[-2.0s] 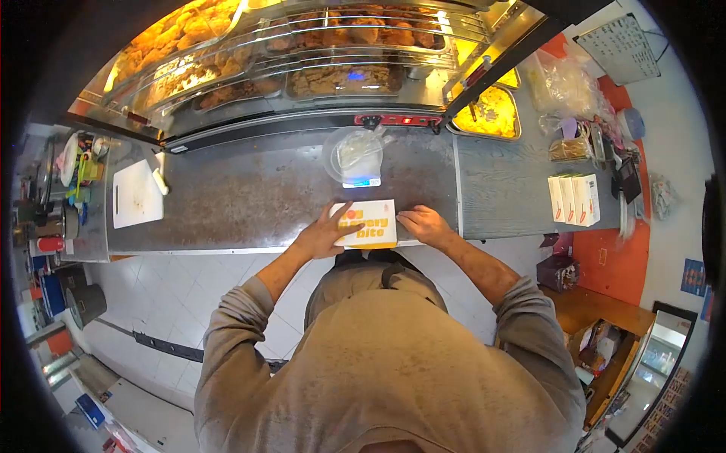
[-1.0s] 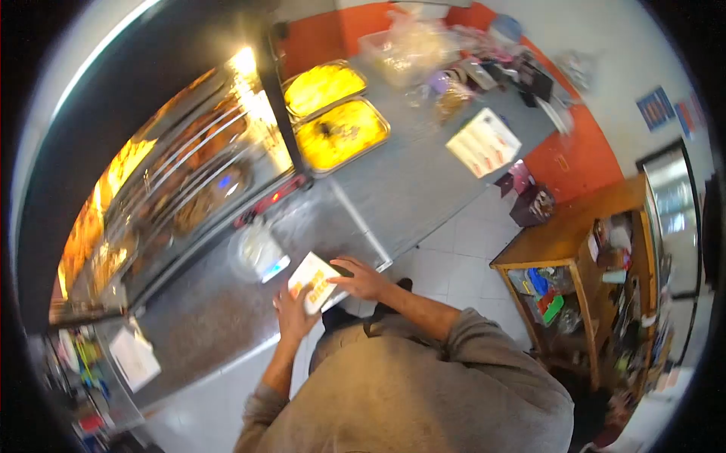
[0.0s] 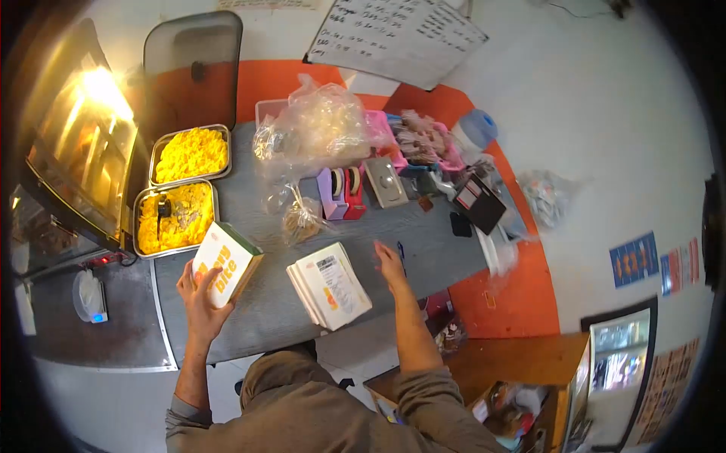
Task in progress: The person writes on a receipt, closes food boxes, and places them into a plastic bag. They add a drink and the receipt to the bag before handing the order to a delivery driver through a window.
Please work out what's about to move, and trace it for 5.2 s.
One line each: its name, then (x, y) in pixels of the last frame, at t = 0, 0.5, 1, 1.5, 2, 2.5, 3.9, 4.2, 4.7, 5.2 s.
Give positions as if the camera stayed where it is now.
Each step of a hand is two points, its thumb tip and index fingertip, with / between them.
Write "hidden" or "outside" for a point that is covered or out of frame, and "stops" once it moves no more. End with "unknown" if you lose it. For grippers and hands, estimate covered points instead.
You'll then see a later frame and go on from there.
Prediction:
white takeaway box with yellow lettering: (225, 265) (244, 253) (367, 227) (407, 244) (379, 257) hidden hidden hidden hidden hidden
white takeaway box with receipt attached: (336, 285) (336, 285) (336, 285) (336, 285) (329, 287) (368, 264) hidden hidden hidden hidden
large clear plastic carrier bag: hidden hidden hidden hidden hidden hidden (495, 258) (497, 259) (516, 263) (516, 261)
left hand: (229, 306)/(218, 273) (264, 289)/(245, 258) (383, 266)/(381, 229) (435, 272)/(417, 246) (329, 294)/(306, 294) (315, 279)/(305, 279) (520, 280)/(523, 274) (514, 275)/(519, 264) (513, 278)/(520, 261) (519, 254)/(518, 251)
right hand: (378, 246)/(375, 243) (359, 207)/(357, 207) (412, 233)/(411, 245) (424, 247)/(412, 245) (353, 273)/(355, 245) (381, 259)/(381, 246) (499, 272)/(502, 272) (498, 267)/(498, 266) (504, 270)/(504, 270) (505, 265)/(501, 263)

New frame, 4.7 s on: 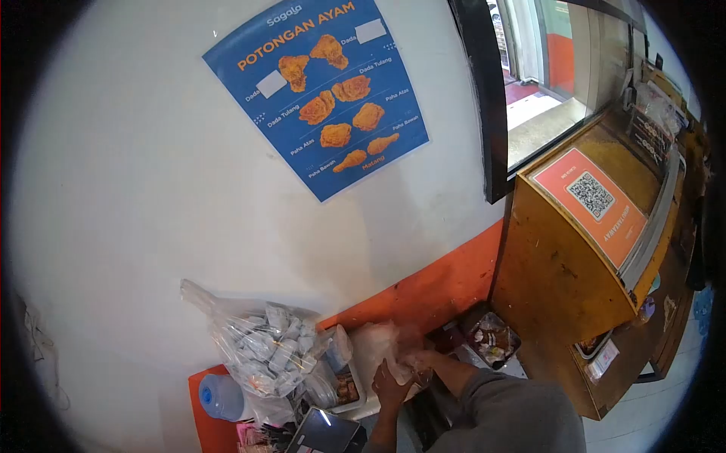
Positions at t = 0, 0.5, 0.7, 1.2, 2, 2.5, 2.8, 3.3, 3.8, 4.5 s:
large clear plastic carrier bag: (388, 349) (384, 350) (389, 354) (398, 349) (423, 332) (502, 386) outside outside hidden (613, 447)
left hand: (416, 376)/(384, 359) (375, 371)/(370, 368) (379, 371)/(373, 366) (392, 372)/(380, 366) (405, 384)/(390, 371) (468, 380)/(467, 365) (453, 452)/(456, 443) outside unknown
right hand: (401, 348)/(400, 345) (394, 358)/(391, 360) (394, 359)/(391, 361) (388, 365)/(386, 359) (429, 311)/(415, 304) (550, 370)/(520, 369) (635, 403)/(633, 400) outside unknown

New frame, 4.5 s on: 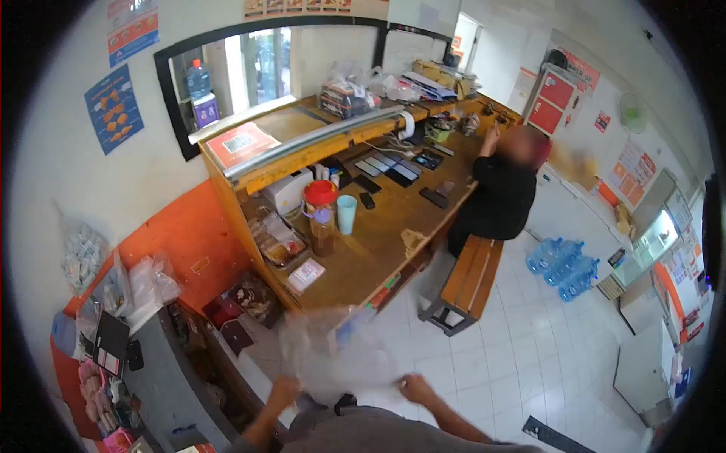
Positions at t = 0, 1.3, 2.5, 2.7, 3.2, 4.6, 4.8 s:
large clear plastic carrier bag: (340, 353) outside outside outside outside outside outside
left hand: (298, 387)/(297, 385) outside outside outside outside outside outside
right hand: (400, 383)/(402, 380) outside unknown

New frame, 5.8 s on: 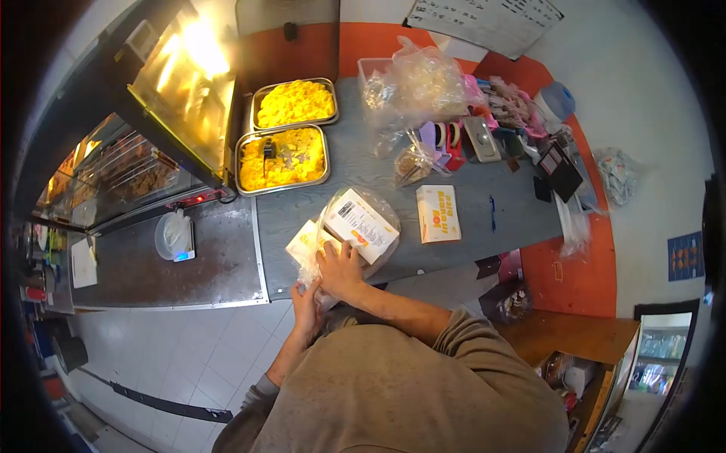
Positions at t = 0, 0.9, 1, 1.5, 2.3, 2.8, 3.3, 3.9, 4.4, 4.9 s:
white takeaway box with yellow lettering: (314, 251) (333, 263) (333, 263) hidden hidden hidden hidden hidden hidden hidden
white takeaway box with receipt attached: (362, 225) (362, 225) (362, 225) (362, 225) (373, 231) (375, 216) (454, 206) (528, 183) (515, 181) (516, 179)
white takeaway box with yellow lettering: (438, 214) (440, 220) (429, 226) (317, 255) (334, 259) (335, 246) (409, 203) (501, 186) (486, 185) (487, 184)
large clear plastic carrier bag: (346, 243) (348, 245) (345, 246) (349, 249) (342, 246) (346, 242) (436, 212) (508, 185) (493, 191) (491, 186)
small clear plastic packet: hidden hidden hidden hidden hidden hidden hidden (550, 139) (529, 138) (533, 128)
left hand: (316, 279)/(314, 275) (303, 258)/(314, 265) (302, 261)/(313, 265) (341, 292)/(346, 289) (255, 263)/(270, 259) (245, 277)/(257, 264) (299, 192)/(313, 178) (481, 182)/(465, 167) (466, 190)/(445, 180) (460, 178)/(448, 175)
right hand: (322, 275)/(322, 254) (441, 238)/(450, 208) (441, 247)/(443, 212) (326, 267)/(325, 259) (390, 208)/(392, 212) (424, 245)/(427, 240) (527, 223)/(511, 220) (554, 151)/(552, 161) (530, 127)/(528, 127) (539, 120)/(537, 122)

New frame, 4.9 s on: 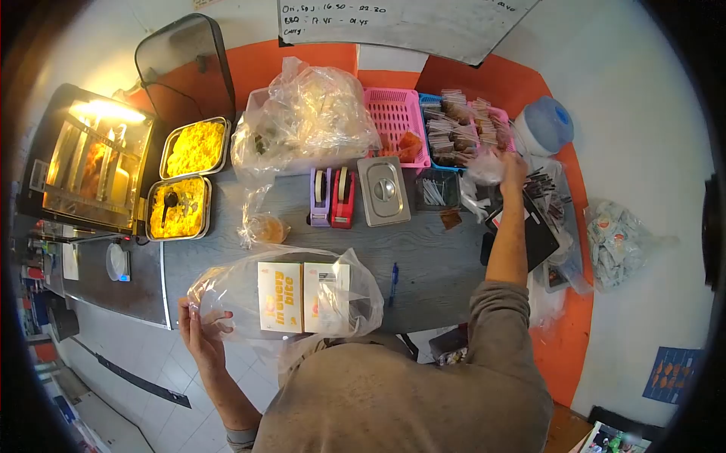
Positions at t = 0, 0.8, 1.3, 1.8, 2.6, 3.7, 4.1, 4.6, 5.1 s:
white takeaway box with receipt attached: (327, 298) (292, 325) (285, 313) (300, 318) (304, 321) (260, 343) (255, 340) (322, 307) (332, 299)
white takeaway box with yellow lettering: (280, 297) (254, 317) (250, 302) (262, 312) (265, 315) (233, 327) (229, 327) (279, 320) (275, 291)
large clear plastic carrier bag: (286, 300) (268, 313) (249, 309) (258, 310) (261, 313) (239, 328) (249, 327) (289, 299) (301, 295)
small clear plastic packet: (484, 169) (375, 287) (283, 300) (230, 304) (234, 309) hidden hidden hidden hidden
small clear plastic packet: hidden hidden hidden (468, 200) (475, 190) (250, 293) hidden hidden hidden
left hand: (192, 309)/(193, 297) (203, 310)/(195, 298) (184, 317)/(177, 309) (181, 317)/(177, 310) (183, 319)/(180, 312) (192, 332)/(184, 316) (199, 341)/(179, 301) (280, 313)/(285, 301) (296, 316)/(299, 300)
right hand: (496, 157)/(493, 160) (366, 235)/(335, 247) (245, 300)/(249, 298) (469, 174)/(472, 174) (490, 165)/(495, 166) (241, 312)/(238, 299) (360, 345)/(373, 310) (293, 320)/(304, 283) (309, 323)/(311, 282)

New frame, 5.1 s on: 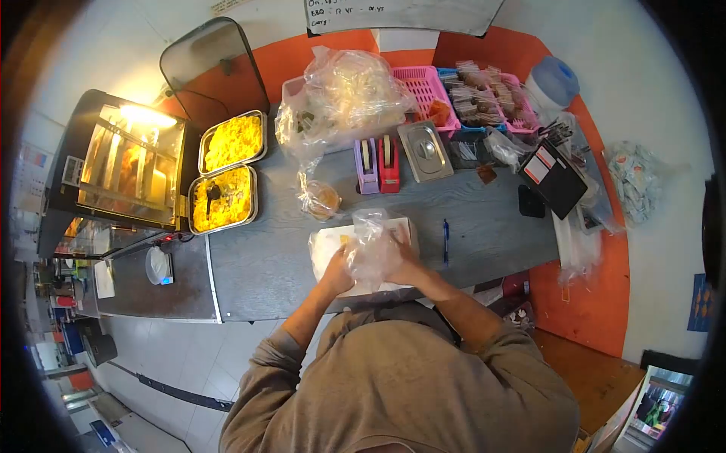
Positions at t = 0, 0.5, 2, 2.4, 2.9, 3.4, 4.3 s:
white takeaway box with receipt attached: (396, 249) (412, 247) hidden hidden (315, 271) (315, 271) hidden
white takeaway box with yellow lettering: (338, 251) (373, 276) hidden (258, 299) (290, 287) stops
large clear plastic carrier bag: (364, 251) (380, 251) (203, 222) (252, 295) (290, 283) (288, 285) (271, 287)
left hand: (361, 276)/(363, 259) (392, 260)/(394, 228) (289, 251)/(277, 239) (246, 301)/(236, 296) (261, 279)/(263, 278) (274, 306)/(274, 298) (271, 303)/(268, 298)
right hand: (375, 279)/(374, 234) (361, 248)/(361, 234) (474, 138)/(473, 140) (462, 140)/(460, 142) (521, 189)/(527, 187) (446, 175)/(443, 171) (286, 277)/(290, 274)

